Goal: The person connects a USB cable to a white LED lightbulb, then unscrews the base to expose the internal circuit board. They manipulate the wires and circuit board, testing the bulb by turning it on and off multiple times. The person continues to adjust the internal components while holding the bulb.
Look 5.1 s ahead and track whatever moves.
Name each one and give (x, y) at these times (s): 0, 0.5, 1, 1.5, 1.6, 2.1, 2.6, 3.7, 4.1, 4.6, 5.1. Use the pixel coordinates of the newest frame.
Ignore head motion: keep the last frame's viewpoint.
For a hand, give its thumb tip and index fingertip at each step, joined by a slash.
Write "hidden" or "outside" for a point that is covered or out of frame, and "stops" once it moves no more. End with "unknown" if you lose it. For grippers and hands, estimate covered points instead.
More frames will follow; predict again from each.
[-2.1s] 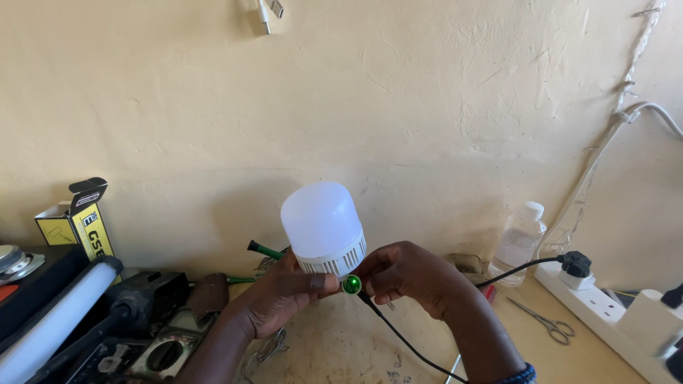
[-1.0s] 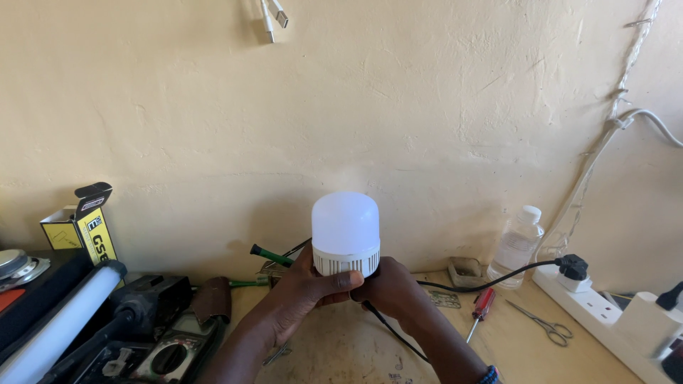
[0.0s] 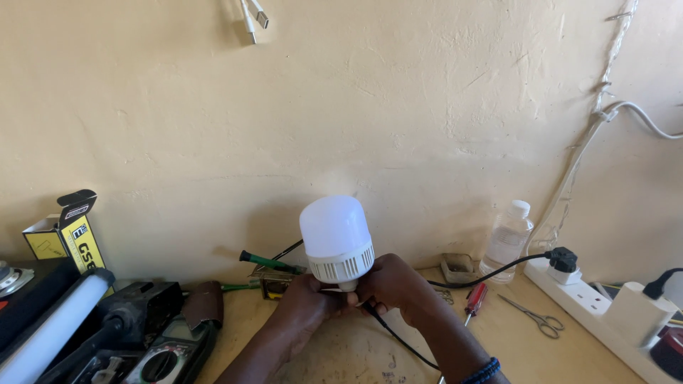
white LED lightbulb: (337, 241) (335, 243) (333, 244) (335, 244) (336, 243) (339, 245) (339, 245) (339, 245) (340, 245) (339, 242) (324, 233)
black USB cable: (387, 329) (388, 327) (387, 327) (387, 327) (389, 327) (389, 328) (388, 326) (388, 327) (388, 328) (396, 325) (404, 310)
small white bulb base cap: (361, 300) (359, 302) (358, 300) (359, 300) (359, 301) (360, 305) (360, 306) (360, 306) (361, 306) (359, 295) (352, 280)
left hand: (356, 297)/(359, 284) (345, 305)/(354, 285) (352, 305)/(354, 279) (350, 305)/(355, 282) (345, 308)/(354, 288) (353, 308)/(357, 287) (356, 305)/(358, 282) (349, 307)/(357, 285) (353, 308)/(359, 285) (350, 304)/(356, 281) (359, 287)/(357, 268)
right hand: (361, 299)/(349, 294) (362, 301)/(351, 297) (361, 296)/(351, 296) (364, 299)/(353, 297) (362, 303)/(353, 298) (362, 306)/(352, 297) (359, 307)/(352, 297) (359, 306)/(352, 296) (360, 307)/(354, 299) (376, 315)/(366, 308) (367, 292)/(367, 299)

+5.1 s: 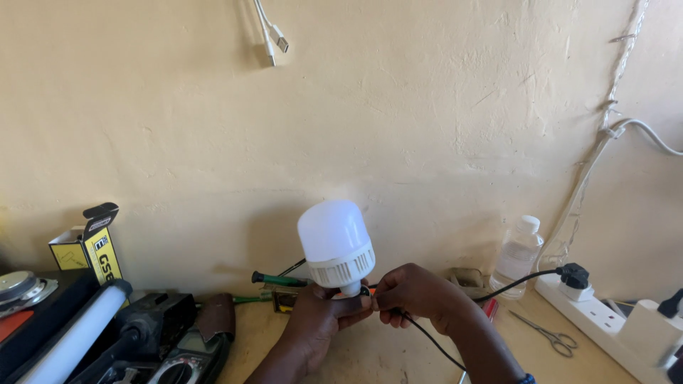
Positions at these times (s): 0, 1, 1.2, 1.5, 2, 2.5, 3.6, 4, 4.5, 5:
white LED lightbulb: (336, 245) (297, 227) (299, 228) (265, 211) (232, 211) (267, 214) (264, 207) (276, 212) stops
black USB cable: (416, 324) (414, 323) (413, 325) (404, 325) (388, 326) (373, 327) stops
small white bulb base cap: (365, 293) (351, 279) (349, 279) (319, 258) (312, 251) (335, 265) (328, 350) stops
small green circuit board: hidden hidden hidden hidden (313, 250) (336, 265) (343, 257) (344, 262) stops
left hand: (371, 300)/(368, 281) (352, 270)/(347, 261) (350, 272)/(346, 261) (318, 256)/(311, 247) (306, 243)/(310, 242) (334, 253)/(338, 240) (337, 258)/(344, 252) (335, 252)/(349, 245) stops
right hand: (378, 305)/(379, 312) (359, 284)/(357, 294) (358, 285)/(355, 295) (366, 294)/(371, 301) (369, 309)/(361, 321) (329, 282)/(335, 242) (349, 262)/(344, 275) stops

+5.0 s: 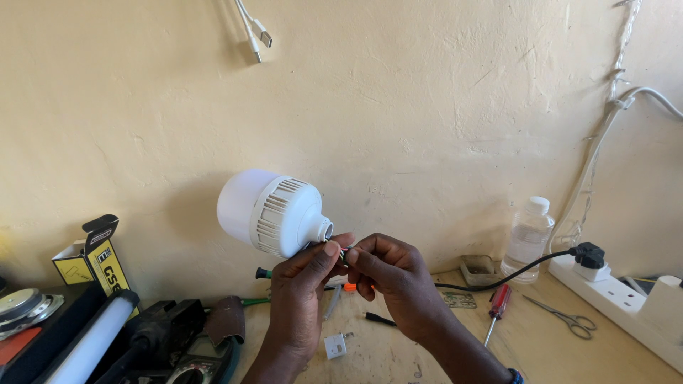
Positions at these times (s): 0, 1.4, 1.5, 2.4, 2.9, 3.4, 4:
left hand: (333, 246)/(348, 238) (333, 247)/(345, 246) stops
right hand: (350, 252)/(351, 269) (350, 266)/(346, 267) stops

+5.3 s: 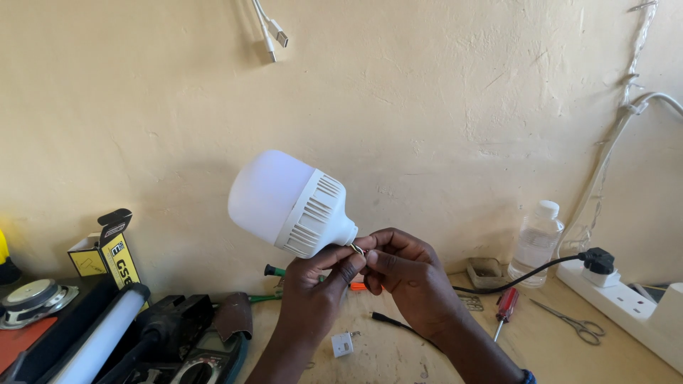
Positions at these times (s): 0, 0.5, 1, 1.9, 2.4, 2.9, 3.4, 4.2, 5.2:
white LED lightbulb: (290, 205) (279, 211) (314, 192) (302, 210) (291, 207) (288, 203) (287, 203) (293, 201) (322, 208)
small green circuit board: (363, 256) (363, 272) (363, 280) (354, 291) (328, 290) (330, 282) (338, 277) (338, 277) (342, 290)
left hand: (361, 257)/(371, 248) (341, 245)/(328, 225) (306, 240)/(317, 204) (273, 234)/(310, 208) (265, 235)/(300, 204) (265, 233)/(296, 204) (266, 232)/(299, 205) (266, 227)/(298, 205) (302, 239)/(318, 214)
right hand: (370, 256)/(359, 248) (366, 262)/(364, 261) (362, 269)/(354, 272) (358, 281)/(353, 289) (320, 322)/(346, 285) (341, 280)/(331, 284) (343, 275)/(338, 274) (345, 275)/(337, 271) (341, 275)/(341, 280)

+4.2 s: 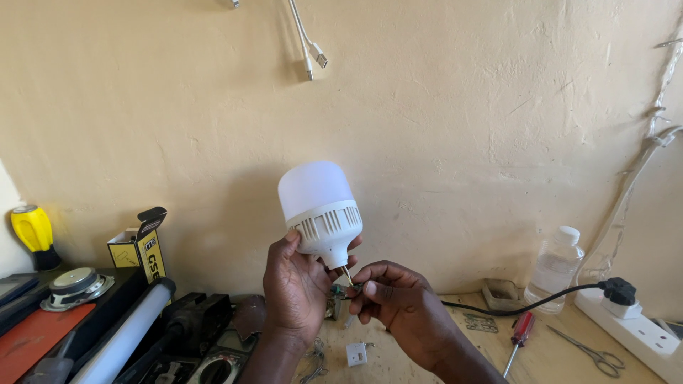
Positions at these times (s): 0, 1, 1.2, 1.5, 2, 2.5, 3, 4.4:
white LED lightbulb: (321, 211) (347, 220) (344, 226) (327, 241) (318, 247) (317, 245) (321, 246) (314, 241)
small green circuit board: (357, 288) (361, 301) stops
left hand: (296, 234)/(324, 215) (328, 249)/(342, 225) (372, 281)/(364, 246) (366, 288)/(345, 261) (362, 293)/(356, 278) (353, 297)/(352, 276) (350, 302)/(348, 285) (357, 288)/(352, 267)
right hand: (365, 287)/(357, 281) (361, 286)/(361, 291) (362, 291)/(366, 300) (359, 287)/(359, 297) (368, 283)/(358, 289) (367, 287)/(357, 294) (362, 297)/(360, 297) (364, 297)/(378, 280)

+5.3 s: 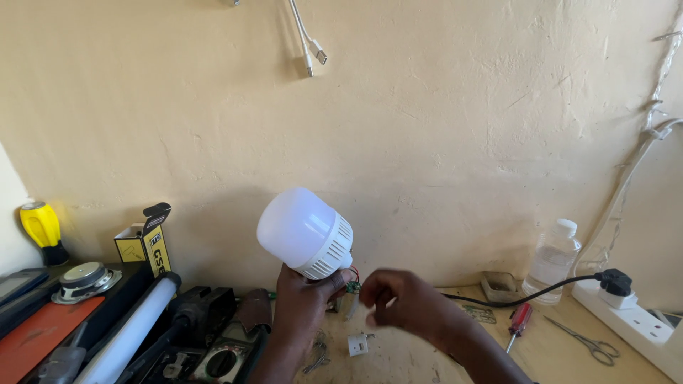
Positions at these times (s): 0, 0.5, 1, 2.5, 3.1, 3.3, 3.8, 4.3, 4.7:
white LED lightbulb: (305, 234) (292, 235) (307, 243) (328, 241) (332, 245) (330, 244) (336, 248) (344, 246) (352, 249)
small white bulb base cap: (357, 345) (362, 289) (355, 287) (365, 297) (363, 297) (366, 293) hidden hidden hidden
left hand: (351, 272)/(345, 257) (343, 265)/(326, 242) (354, 272)/(338, 253) (360, 284)/(337, 251) (361, 291)/(341, 256) (361, 291)/(344, 258) (369, 296)/(359, 265) (370, 294)/(359, 249) (371, 295)/(360, 250)
right hand: (369, 325)/(365, 306) (361, 307)/(357, 289) (351, 301)/(353, 288) (371, 281)/(358, 287) (366, 278)/(355, 293) (373, 282)/(355, 290) (369, 288)/(368, 288) (375, 290)/(373, 293) (380, 293)/(379, 295)

